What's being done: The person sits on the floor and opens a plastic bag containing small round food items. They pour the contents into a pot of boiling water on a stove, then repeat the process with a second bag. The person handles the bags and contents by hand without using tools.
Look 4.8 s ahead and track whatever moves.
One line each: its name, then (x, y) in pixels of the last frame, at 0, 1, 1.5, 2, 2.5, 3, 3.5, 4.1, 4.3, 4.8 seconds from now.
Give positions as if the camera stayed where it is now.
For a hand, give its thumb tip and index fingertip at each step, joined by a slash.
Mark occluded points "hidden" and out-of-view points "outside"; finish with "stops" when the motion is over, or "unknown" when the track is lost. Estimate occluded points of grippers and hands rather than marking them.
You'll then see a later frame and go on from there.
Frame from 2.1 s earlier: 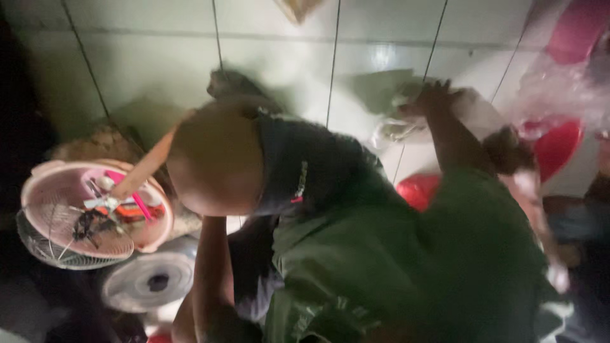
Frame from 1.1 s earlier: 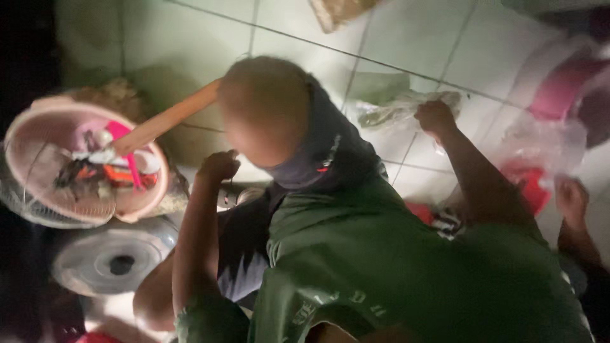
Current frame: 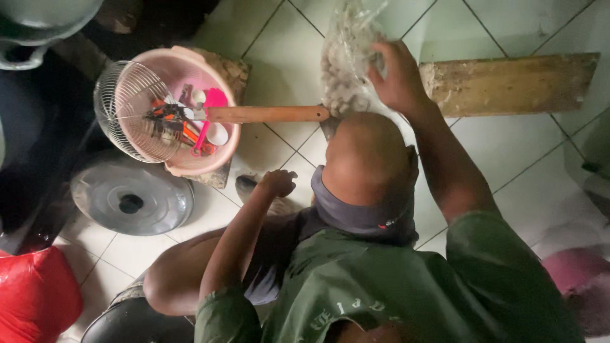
large clear plastic bag of meatballs: (347, 65) (348, 68) (356, 70) (356, 70) (356, 70) (353, 68) (383, 40) (253, 32) (191, 49) outside
small whitish plastic bag of meatballs: hidden hidden (371, 35) (451, 12) (440, 8) stops
left hand: (294, 183)/(297, 175) (298, 190)/(301, 182) (301, 188)/(304, 181) (302, 193)/(304, 185) (315, 188)/(314, 187) (312, 183)/(311, 182) (315, 161)/(317, 140) (240, 64)/(204, 32) (189, 80)/(156, 56) (7, 43)/outside
right hand: (372, 68)/(378, 44) (368, 54)/(365, 39) (413, 1)/(408, 6) outside (364, 116)/(369, 91) (359, 82)/(366, 74) outside outside outside outside

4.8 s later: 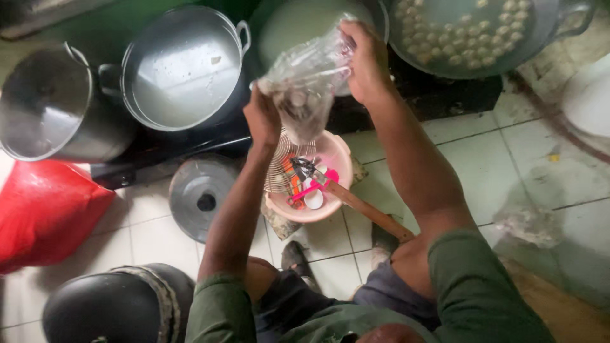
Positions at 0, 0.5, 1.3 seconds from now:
large clear plastic bag of meatballs: (305, 86) (294, 64) (301, 64)
left hand: (266, 92)/(263, 81) (243, 45)/(242, 32) (261, 32)/(254, 12)
right hand: (346, 23)/(344, 29) outside/(324, 11) (328, 62)/(348, 57)

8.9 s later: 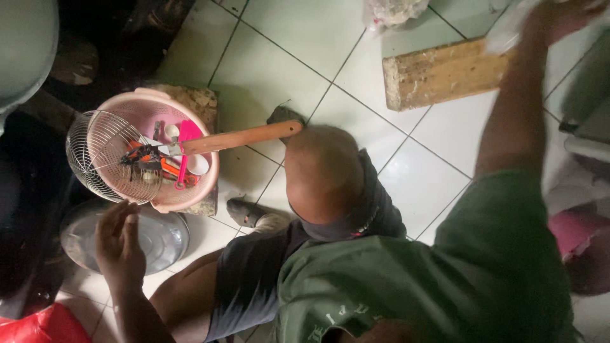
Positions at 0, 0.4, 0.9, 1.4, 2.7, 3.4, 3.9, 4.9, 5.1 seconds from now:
large clear plastic bag of meatballs: (510, 27) (466, 8) stops
small whitish plastic bag of meatballs: (396, 10) (396, 10) (323, 49) (291, 70) (294, 71) (293, 78) (273, 67) (283, 74) (281, 74)
left hand: (132, 217)/(125, 204) (156, 229)/(153, 215) (218, 165)/(215, 152) (246, 102)/(241, 91) (294, 75)/(301, 58) (297, 99)/(289, 77) (286, 63)/(282, 61) (305, 68)/(305, 70) (310, 66)/(313, 71)
right hand: outside (400, 26)/outside (344, 42)/(354, 30) (318, 65)/(320, 47) (305, 81)/(307, 74) (307, 78)/(315, 81) (303, 65)/(305, 48) (291, 58)/(296, 46) (283, 66)/(287, 47)

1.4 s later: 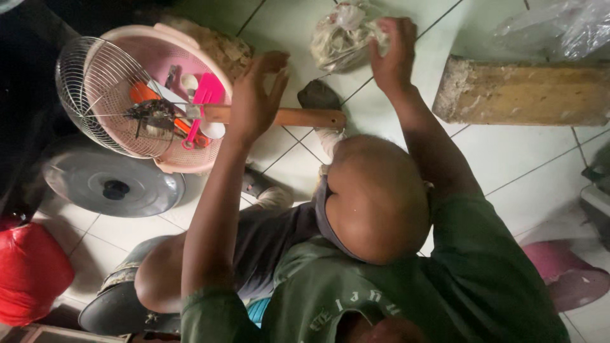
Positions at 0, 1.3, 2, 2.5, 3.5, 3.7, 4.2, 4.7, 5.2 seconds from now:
small whitish plastic bag of meatballs: (343, 40) (346, 43) (348, 59) (327, 37) (336, 45) (336, 49) (340, 43) (339, 39) (338, 29)
left hand: (287, 74)/(285, 58) (342, 45)/(357, 25) (339, 77)/(337, 47) (340, 29)/(334, 24) (360, 43)/(357, 43) (368, 44)/(367, 48) (366, 51)/(368, 48) (338, 52)/(325, 31) (352, 52)/(327, 7)
right hand: (372, 38)/(382, 17) (350, 52)/(355, 44) (361, 58)/(368, 64) (359, 39)/(369, 19) (346, 23)/(355, 9) (337, 35)/(348, 10) (350, 4)/outside (382, 26)/outside (364, 35)/(357, 22)

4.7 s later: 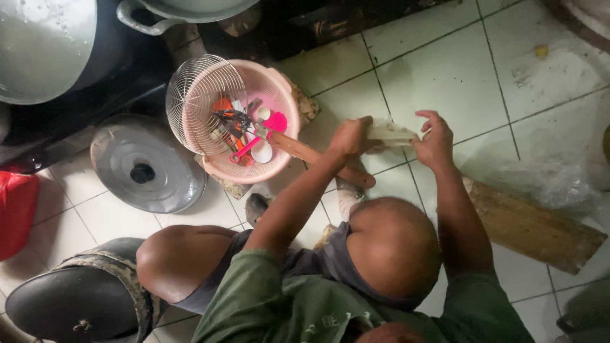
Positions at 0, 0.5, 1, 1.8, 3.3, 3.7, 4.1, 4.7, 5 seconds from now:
small whitish plastic bag of meatballs: (383, 135) (387, 128) (376, 140) (377, 142) (388, 134) (369, 134) (350, 120) (376, 161) (383, 147)
left hand: (378, 144)/(372, 127) (388, 148)/(380, 112) (393, 149)/(397, 121) (367, 169)/(396, 148) (374, 151)/(377, 143) (349, 127)/(345, 109) (328, 132)/(348, 124) (355, 153)/(376, 137) (346, 155)/(364, 137)
right hand: (414, 139)/(418, 115) (401, 140)/(400, 129) (401, 142)/(401, 125) (403, 146)/(419, 119) (385, 157)/(400, 141) (379, 134)/(384, 138) (351, 181)/(355, 172) (349, 260)/(342, 260) (395, 207)/(391, 201)

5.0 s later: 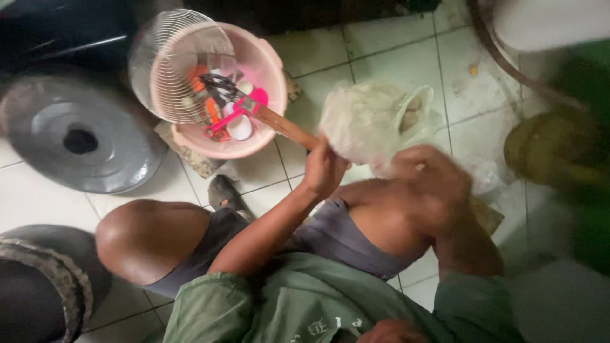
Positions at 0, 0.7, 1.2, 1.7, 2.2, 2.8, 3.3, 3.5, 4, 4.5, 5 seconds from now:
small whitish plastic bag of meatballs: (376, 122) outside outside outside outside outside outside outside outside outside outside
left hand: (332, 132)/(347, 118) outside outside outside outside outside outside outside outside outside outside
right hand: (397, 168)/(397, 161) outside outside outside outside outside outside outside outside outside outside

